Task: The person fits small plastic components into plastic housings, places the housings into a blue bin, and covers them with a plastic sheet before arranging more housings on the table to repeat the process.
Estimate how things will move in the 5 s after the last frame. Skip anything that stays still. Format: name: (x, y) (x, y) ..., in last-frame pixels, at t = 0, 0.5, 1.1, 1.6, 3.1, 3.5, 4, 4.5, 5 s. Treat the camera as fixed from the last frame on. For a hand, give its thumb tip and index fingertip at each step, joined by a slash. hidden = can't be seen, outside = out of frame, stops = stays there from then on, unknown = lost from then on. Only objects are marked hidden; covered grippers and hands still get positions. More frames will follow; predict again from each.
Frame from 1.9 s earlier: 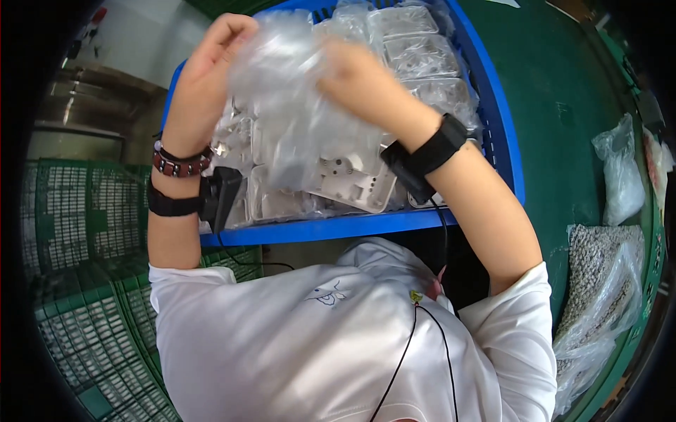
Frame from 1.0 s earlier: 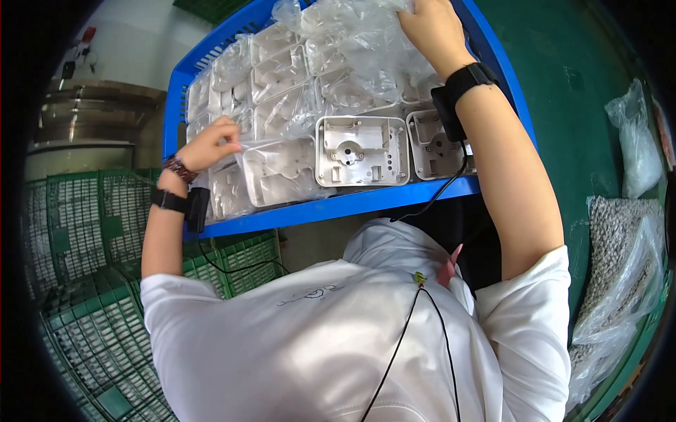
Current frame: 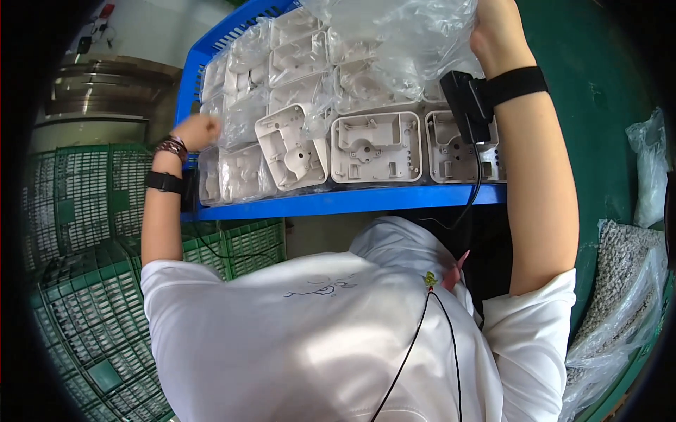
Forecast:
bunch of clear plastic bags: (412, 37) (406, 42) (351, 65) (378, 51) (386, 60) (385, 61) (389, 60) (388, 57) (375, 64)
white plastic housing: (209, 177) (209, 177) (209, 177) (209, 177) (206, 159) (206, 166) (205, 165) (207, 173) (207, 173)
clear plastic bag: (243, 167) (233, 151) (213, 115) hidden hidden hidden hidden hidden hidden
clear plastic bag: hidden (208, 170) (206, 168) (204, 166) (200, 136) (200, 148) (199, 147) (122, 194) hidden
left hand: (219, 130)/(214, 127) (206, 140)/(201, 139) (220, 41)/(231, 35) (199, 156)/(192, 162) (182, 124)/(178, 128) (199, 186)/(187, 192) (207, 187)/(201, 192) (57, 194)/(64, 182) (363, 7)/outside
right hand: outside outside (363, 36)/(356, 12) outside (405, 0)/(392, 2) (403, 1)/outside outside (400, 1)/outside (374, 15)/outside

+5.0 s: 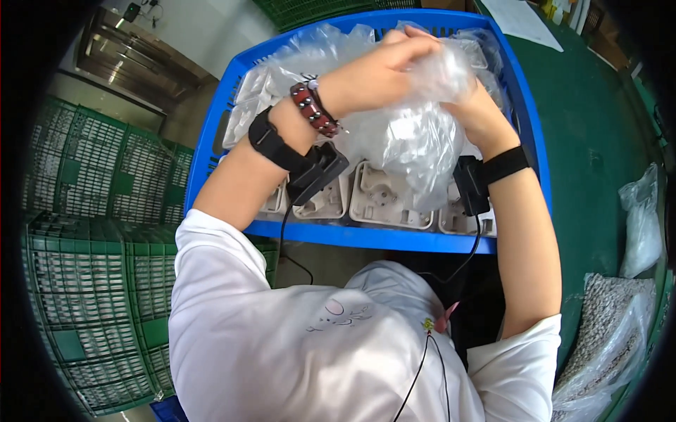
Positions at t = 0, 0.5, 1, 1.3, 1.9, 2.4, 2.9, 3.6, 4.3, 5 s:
bunch of clear plastic bags: (417, 116) (428, 89) (434, 91) (437, 96) (394, 98) (440, 73) (426, 86) (419, 84) (411, 71) (402, 69)
white plastic housing: (277, 135) (277, 135) (277, 135) (277, 135) (277, 135) (277, 135) (277, 135) (277, 135) (264, 104) (272, 96)
clear plastic bag: hidden (244, 119) (244, 122) (236, 122) (323, 64) hidden hidden hidden hidden hidden
clear plastic bag: hidden (279, 134) (279, 134) (279, 134) (279, 134) (279, 134) (279, 134) (279, 134) (220, 109) hidden
left hand: (423, 66)/(439, 57) (236, 145)/(238, 142) (242, 146)/(235, 139) (217, 121)/(210, 121) (273, 78)/(280, 65) (259, 110)/(252, 98) (251, 130)/(241, 127) (259, 122)/(254, 107) (175, 104)/(181, 105) (279, 94)/(281, 78)
right hand: (424, 73)/(416, 48) (472, 60)/(469, 53) (473, 55)/(470, 54) (475, 64)/(475, 61) (380, 67)/(381, 22) (463, 63)/(461, 32) (449, 81)/(442, 50) (445, 83)/(440, 57) (445, 77)/(438, 51) (424, 66)/(416, 35)

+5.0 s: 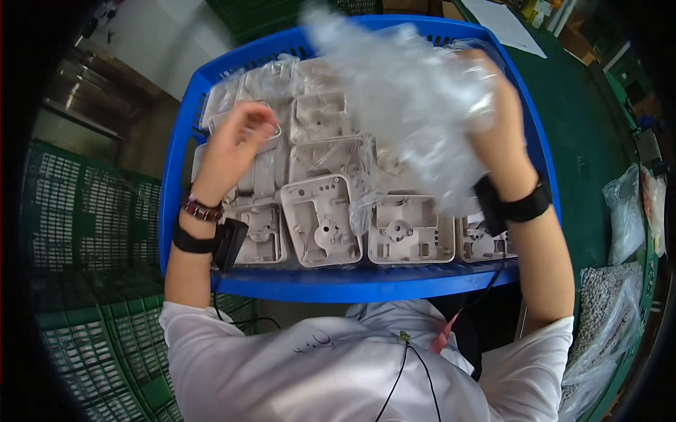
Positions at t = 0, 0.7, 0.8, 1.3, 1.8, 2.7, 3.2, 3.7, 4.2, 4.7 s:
bunch of clear plastic bags: (423, 100) (446, 105) (442, 106) (442, 106) (432, 106) (462, 94) (461, 87) (434, 92) (424, 106) (488, 75)
white plastic housing: (322, 220) (321, 205) (321, 224) (339, 236) stops
white plastic housing: (322, 158) (322, 158) (322, 158) (322, 158) (302, 169) (285, 173) (285, 173) hidden hidden hidden
white plastic housing: (406, 163) (406, 163) (406, 163) (406, 163) (406, 163) (406, 163) (406, 163) (382, 159) (353, 162) (414, 196)
clear plastic bag: (349, 167) (349, 167) (349, 167) (349, 167) (268, 148) hidden hidden hidden hidden hidden
clear plastic bag: hidden (402, 163) (402, 163) (402, 163) (402, 163) (402, 163) (402, 163) (381, 158) (380, 104) hidden
left hand: (266, 128)/(265, 106) (273, 189)/(293, 163) (275, 204)/(294, 181) (291, 212)/(284, 210) (206, 110)/(213, 115) (285, 124)/(274, 120) (178, 57)/(183, 53) (343, 147)/(340, 155) outside/(290, 5) (527, 43)/(511, 28)
right hand: (448, 98)/(443, 61) (468, 100)/(474, 71) (467, 99)/(476, 68) (468, 103)/(474, 71) (457, 105)/(455, 76) (489, 80)/(493, 68) (488, 72)/(487, 64) (463, 91)/(462, 65) (437, 89)/(432, 52) (558, 65)/(554, 67)

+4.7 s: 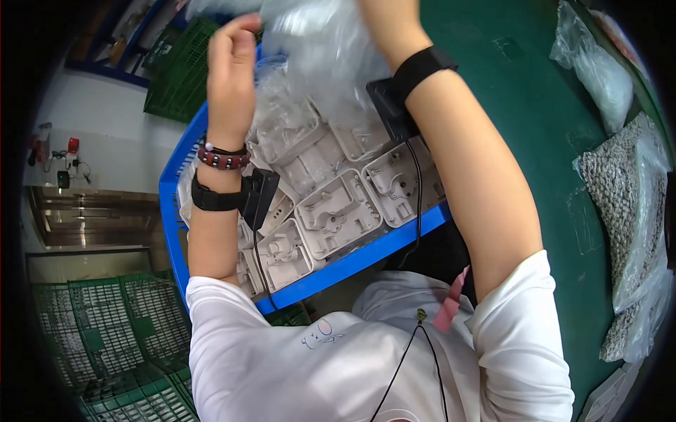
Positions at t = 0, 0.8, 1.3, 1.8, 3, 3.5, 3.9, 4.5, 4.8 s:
bunch of clear plastic bags: (322, 47) (319, 22) (325, 1) (327, 0) (294, 43) (308, 68) (324, 34) stops
white plastic housing: (287, 129) (285, 156) (306, 165) (306, 165) (306, 165) (306, 165) (302, 161) (271, 117) (275, 115)
white plastic housing: (281, 136) (281, 136) (317, 102) (318, 104) hidden hidden (254, 130) stops
clear plastic bag: (283, 116) (214, 137) hidden hidden hidden hidden hidden hidden hidden
clear plastic bag: hidden (310, 94) (312, 94) (312, 98) (233, 70) hidden hidden hidden hidden
left hand: (238, 37)/(253, 22) (128, 123)/(135, 114) (300, 107)/(292, 101) (299, 109)/(294, 103) (172, 26)/(191, 21) (273, 4)/outside (270, 151)/(263, 152) (297, 128)/(295, 106) (290, 136)/(291, 129)
right hand: outside outside (353, 3)/(353, 3) (344, 17)/(350, 0) (328, 32)/outside (299, 47)/(292, 39) (347, 1)/(352, 0) (347, 14)/(358, 5) (345, 18)/(357, 7)

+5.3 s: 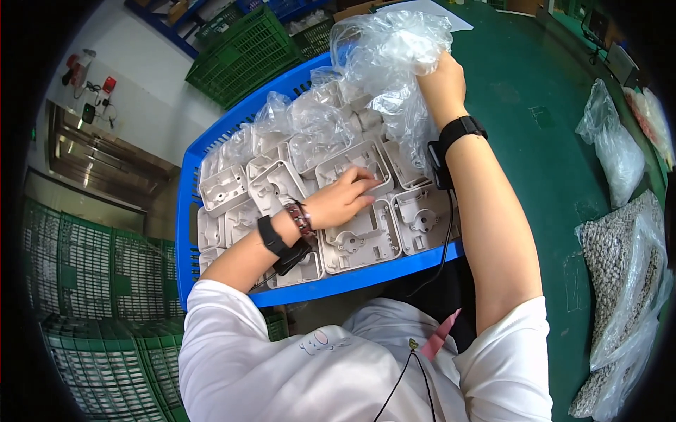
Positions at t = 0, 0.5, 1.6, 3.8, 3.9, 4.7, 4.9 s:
bunch of clear plastic bags: (391, 63) (385, 70) (377, 83) (367, 82) (363, 80) (367, 93) (382, 91)
white plastic housing: (278, 190) (286, 198) (300, 203) stops
white plastic housing: (319, 142) (319, 142) (319, 142) (333, 130) (331, 129) (322, 141) (322, 141)
clear plastic bag: (319, 129) (319, 129) (319, 129) (309, 100) (303, 96) hidden hidden
left hand: (368, 196)/(373, 181) (274, 175)/(270, 160) (298, 157)/(288, 150) (274, 81)/(280, 83) (268, 71)/(275, 72) (236, 153)/(234, 141) (243, 195)/(240, 186)
right hand: (413, 58)/(421, 50) (405, 63)/(416, 54) (397, 76)/(404, 65) (386, 89)/(384, 78) (383, 88)/(381, 77) (396, 66)/(397, 62) (406, 63)/(407, 60)

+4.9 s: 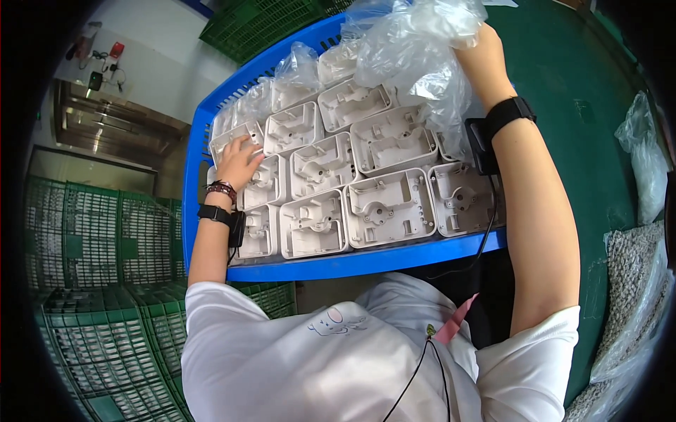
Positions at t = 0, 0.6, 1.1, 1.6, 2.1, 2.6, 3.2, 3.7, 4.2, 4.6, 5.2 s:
bunch of clear plastic bags: (423, 53) (430, 52) (427, 55) (425, 57) (422, 56) (409, 58) (415, 68) (412, 62) (403, 61) (409, 62) (401, 59)
white plastic housing: (237, 143) (227, 159) (219, 172) hidden hidden hidden hidden hidden hidden hidden hidden
white plastic housing: (293, 128) (244, 145) (257, 138) (257, 138) (257, 138) (257, 138) (257, 138) (257, 138) (257, 138) (257, 138) hidden
white plastic housing: hidden (256, 104) (256, 104) (256, 104) (256, 104) (256, 104) (256, 104) (256, 104) (241, 111) (256, 98) hidden
clear plastic bag: hidden (220, 122) (220, 122) (220, 122) (220, 122) (220, 122) (193, 130) (181, 161) (179, 144) (178, 127) (192, 136)
clear plastic bag: hidden (257, 98) (257, 98) (257, 98) (257, 98) (257, 98) (257, 98) (257, 98) (219, 114) hidden hidden
left hand: (257, 154)/(254, 143) (228, 137)/(224, 136) (245, 154)/(240, 152) (234, 145)/(229, 153) (229, 145)/(223, 149) (221, 143)/(217, 141) (164, 120)/(169, 122) (231, 108)/(224, 109) (183, 121)/(185, 126) (254, 79)/(246, 74) (259, 87)/(254, 88)
right hand: (453, 28)/(453, 24) (458, 37)/(461, 32) (454, 43)/(457, 36) (451, 53)/(456, 41) (449, 54)/(453, 44) (439, 56)/(444, 45) (446, 59)/(448, 46) (439, 62)/(444, 43) (427, 60)/(432, 40) (436, 59)/(438, 42) (428, 55)/(425, 36)

